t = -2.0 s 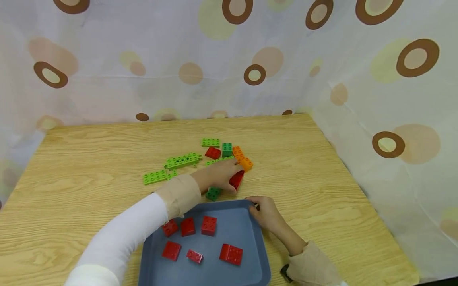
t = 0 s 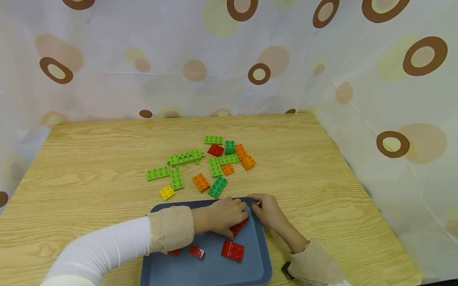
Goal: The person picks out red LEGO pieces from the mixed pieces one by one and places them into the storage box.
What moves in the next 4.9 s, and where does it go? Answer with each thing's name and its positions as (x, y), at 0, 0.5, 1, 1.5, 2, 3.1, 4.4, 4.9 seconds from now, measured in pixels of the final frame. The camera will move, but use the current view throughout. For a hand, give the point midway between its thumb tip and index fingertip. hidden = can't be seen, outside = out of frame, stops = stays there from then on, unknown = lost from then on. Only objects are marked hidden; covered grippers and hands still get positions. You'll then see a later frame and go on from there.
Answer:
red sloped LEGO brick: (215, 150) (215, 150) (215, 150) (215, 150) (215, 150) (218, 152) (213, 152) (206, 174)
left hand: (246, 224) (247, 225) (248, 198) (230, 166) (223, 153) (222, 150) (219, 152) (212, 173)

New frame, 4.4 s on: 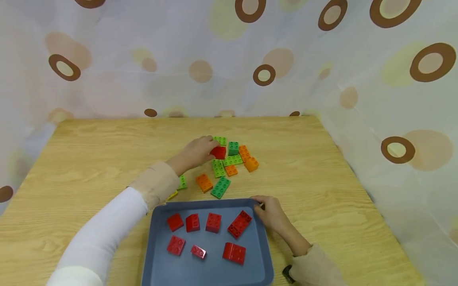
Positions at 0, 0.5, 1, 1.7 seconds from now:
red sloped LEGO brick: (218, 153) (212, 174) (202, 210) (192, 265)
left hand: (223, 153) (217, 173) (208, 208) (198, 260)

